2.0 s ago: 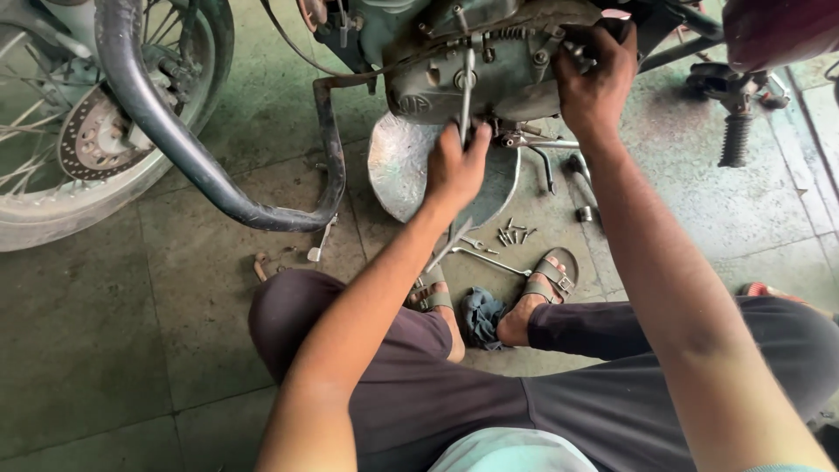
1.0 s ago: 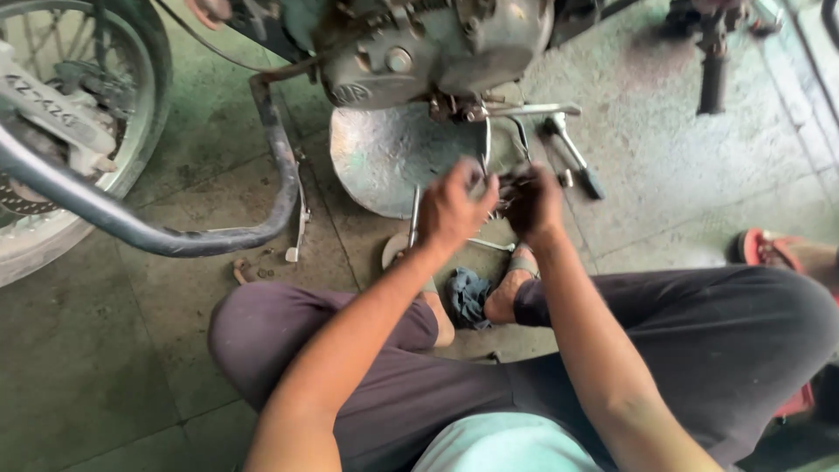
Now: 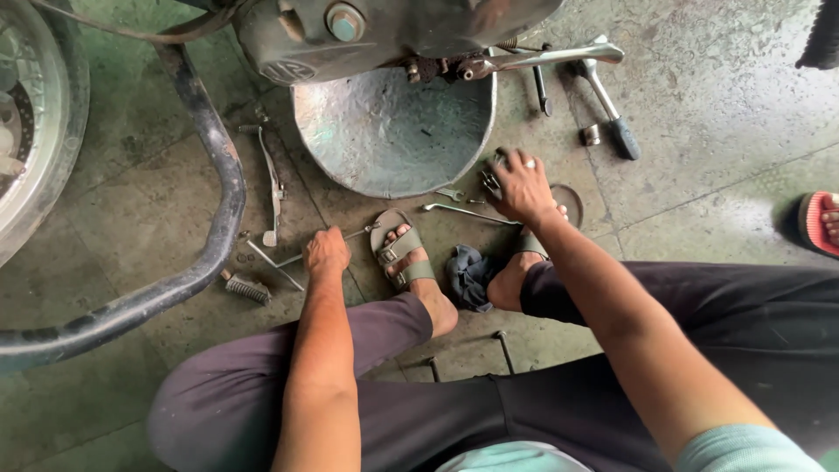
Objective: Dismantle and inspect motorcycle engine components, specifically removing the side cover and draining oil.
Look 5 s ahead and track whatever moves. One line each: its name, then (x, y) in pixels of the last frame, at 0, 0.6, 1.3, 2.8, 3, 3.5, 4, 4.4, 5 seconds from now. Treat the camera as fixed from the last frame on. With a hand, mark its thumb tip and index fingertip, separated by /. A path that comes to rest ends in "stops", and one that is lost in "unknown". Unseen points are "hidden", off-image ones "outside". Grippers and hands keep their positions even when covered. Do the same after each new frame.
bunch of small bolts: (493, 178) (513, 154) (527, 133) hidden (453, 234) stops
blue-grey rag: (468, 277) (468, 277) (483, 254) (372, 375) stops
round metal drain pan: (393, 127) (393, 127) (393, 127) (399, 115) (371, 156) (340, 171) (340, 171) (340, 171) (370, 131)
oval metal engine side cover: (387, 31) (387, 31) (387, 31) (387, 31) (387, 31) (322, 59) (311, 71) (302, 81) (323, 73)
left hand: (339, 243)/(336, 238) (417, 265)/(410, 247) (472, 256)/(471, 243) (355, 189)/(322, 171) (309, 163)/(289, 148) (287, 91)/(248, 48) (293, 104)/(249, 61) (275, 99)/(235, 61) (276, 140)/(270, 137)
right hand: (484, 195)/(487, 161) (516, 173)/(502, 159) (522, 151)/(522, 137) (504, 130)/(529, 119) (574, 82)/(597, 71) outside outside (488, 13)/outside (478, 52)/outside

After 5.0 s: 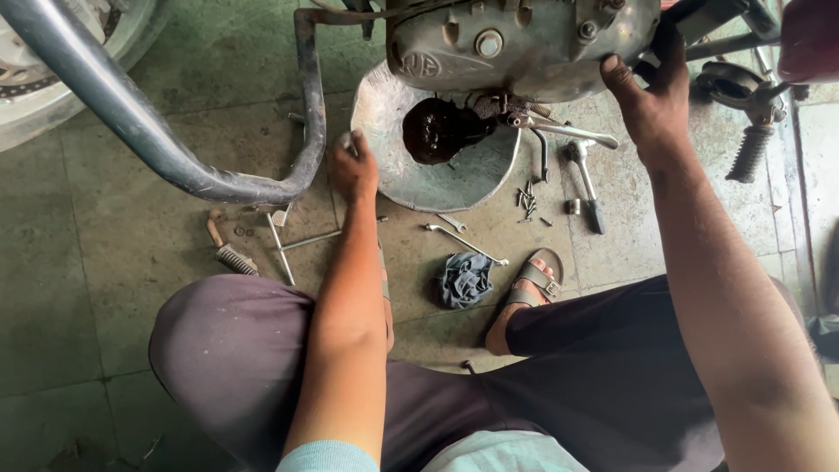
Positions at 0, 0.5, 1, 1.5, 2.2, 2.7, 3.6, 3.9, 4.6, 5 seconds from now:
oval metal engine side cover: (520, 46) (518, 47) (520, 44) (514, 47) (516, 51) (519, 60) (476, 141) (491, 157) (473, 162) (472, 169)
left hand: (361, 126)/(347, 126) (408, 96)/(367, 72) (491, 117)/(388, 71) (443, 80)/(379, 47) (435, 83)/(386, 51) (434, 94)/(386, 55) (334, 116)/(354, 85) (345, 98)/(368, 70) (368, 102)/(386, 89) (331, 136)/(346, 141)
right hand: (603, 68)/(651, 9) (588, 88)/(655, 13) (583, 88)/(655, 15) (589, 87)/(647, 18) (598, 101)/(660, 25) (598, 113)/(666, 33) (522, 236)/(601, 178) (616, 243)/(636, 193) (541, 238)/(521, 213) (535, 245)/(513, 223)

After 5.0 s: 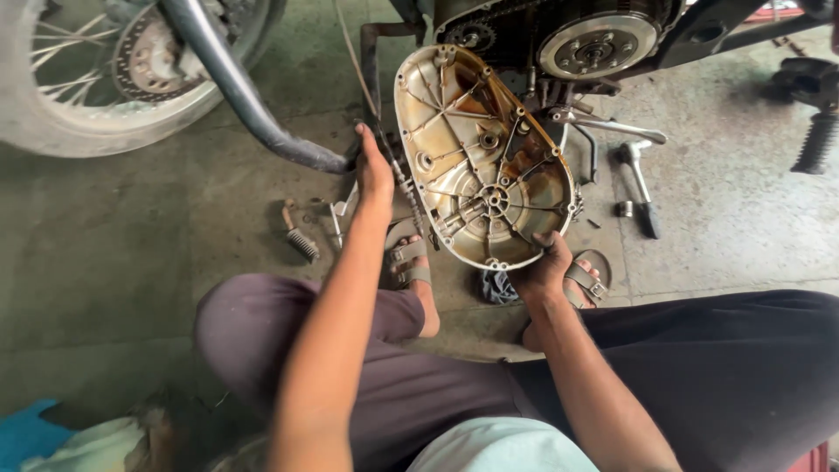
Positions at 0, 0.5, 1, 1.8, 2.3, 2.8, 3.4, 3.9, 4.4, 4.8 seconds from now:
oval metal engine side cover: (481, 160) (480, 160) (472, 155) (467, 148) (475, 128) (364, 80) (287, 27) (226, 82) (288, 110) (319, 87)
left hand: (363, 129)/(379, 138) (427, 179)/(419, 187) (423, 175)/(417, 182) (423, 163)/(420, 177) (419, 154)/(419, 185) (246, 101)/(282, 125) (220, 16)/(214, 24) (194, 34)/(172, 17) (267, 107)/(247, 85) (302, 92)/(276, 68)
right hand: (539, 234)/(521, 215) (535, 234)/(517, 212) (587, 100)/(622, 77) (581, 71)/(621, 44) (564, 164)/(538, 144) (458, 91)/(430, 83) (365, 25)/(347, 45) (361, 62)/(362, 91) (464, 168)/(454, 180) (486, 196)/(481, 207)

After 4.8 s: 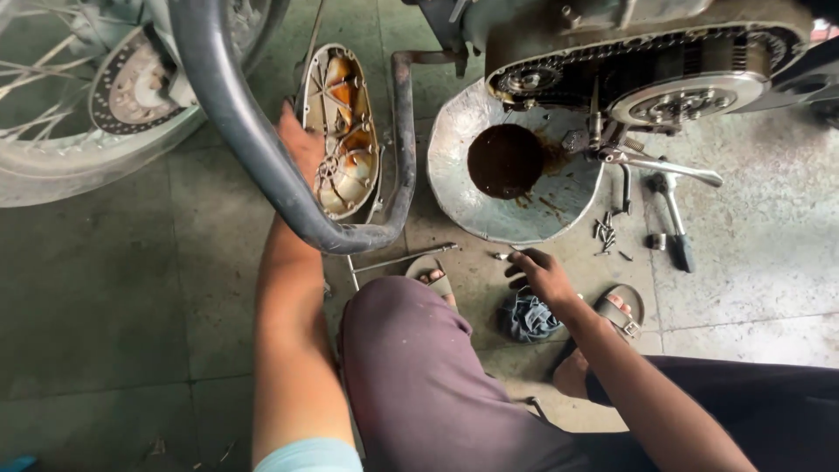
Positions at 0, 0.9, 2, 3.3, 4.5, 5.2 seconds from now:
blue-grey rag: (531, 316) (531, 326) (491, 357) (463, 305) (509, 406) (494, 345)
oval metal engine side cover: (340, 134) (365, 127) (358, 132) stops
short metal clutch push pin: hidden hidden hidden hidden (589, 157) (606, 132)
left hand: (314, 128)/(286, 100) (330, 118)/(304, 92) (547, 467)/(500, 355) (474, 286)/(467, 286) (527, 375)/(510, 379) (505, 325)/(489, 327)
right hand: (517, 253)/(508, 260) (541, 324)/(530, 305) (498, 350)/(478, 311) (488, 289)/(468, 294) (539, 248)/(534, 258) (630, 134)/(612, 149)

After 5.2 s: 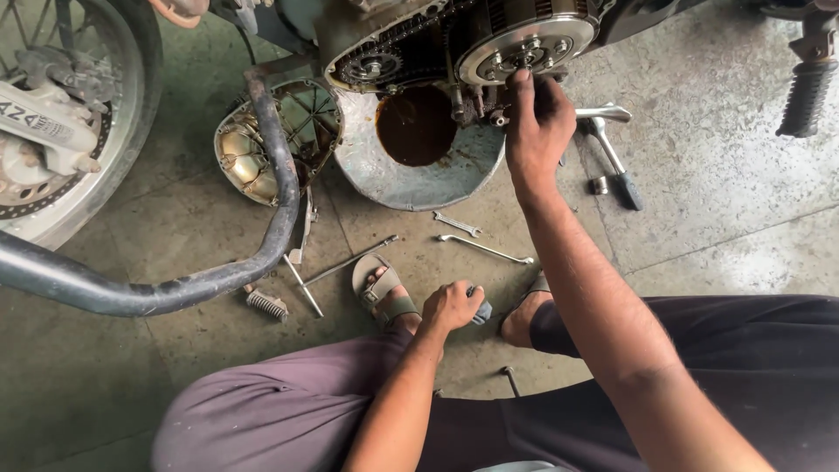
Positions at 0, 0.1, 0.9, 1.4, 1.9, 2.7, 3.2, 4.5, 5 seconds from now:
short metal clutch push pin: (524, 66) (530, 67) (535, 71) (536, 69) (537, 76) (534, 118) (511, 190) (513, 233) (528, 206)
left hand: (480, 288)/(469, 293) (480, 286)/(469, 291) (480, 286)/(469, 290) (479, 286)/(469, 291) (480, 285)/(470, 289) (478, 286)/(467, 289) (489, 295)/(478, 288) (488, 284)/(480, 277) (471, 283)/(470, 272)
right hand: (524, 73)/(516, 91) (531, 73)/(518, 84) (541, 82)/(529, 105) (531, 75)/(550, 71) (528, 78)/(544, 75) (524, 128)/(543, 125) (487, 193)/(503, 188) (503, 239)/(510, 228) (524, 214)/(532, 204)

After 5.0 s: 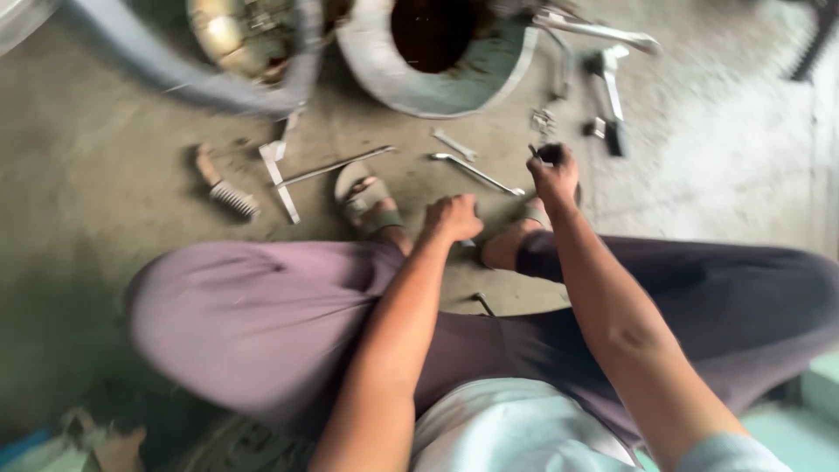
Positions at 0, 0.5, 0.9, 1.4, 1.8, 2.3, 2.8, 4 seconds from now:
blue-grey rag: (469, 233) (448, 241) (448, 257) (450, 254) (440, 254) (432, 255) (447, 236) (446, 258)
short metal clutch push pin: (536, 153) (562, 152) (570, 160) (567, 155) (568, 158) (569, 163) stops
small open-end spanner: (454, 144) (454, 144) (454, 144) (454, 144) (454, 144) (454, 144) (454, 144) (524, 163)
left hand: (473, 219)/(471, 210) (450, 233)/(453, 227) (449, 248)/(450, 242) (452, 245)/(451, 239) (442, 245)/(442, 240) (434, 244)/(434, 238) (442, 220)/(435, 217) (450, 255)/(444, 243)
right hand: (533, 159)/(542, 152) (553, 161)/(562, 155) (558, 163)/(564, 155) (572, 139)/(577, 137) (704, 5)/(648, 9) outside (535, 125)/(534, 118) (513, 170)/(512, 157)

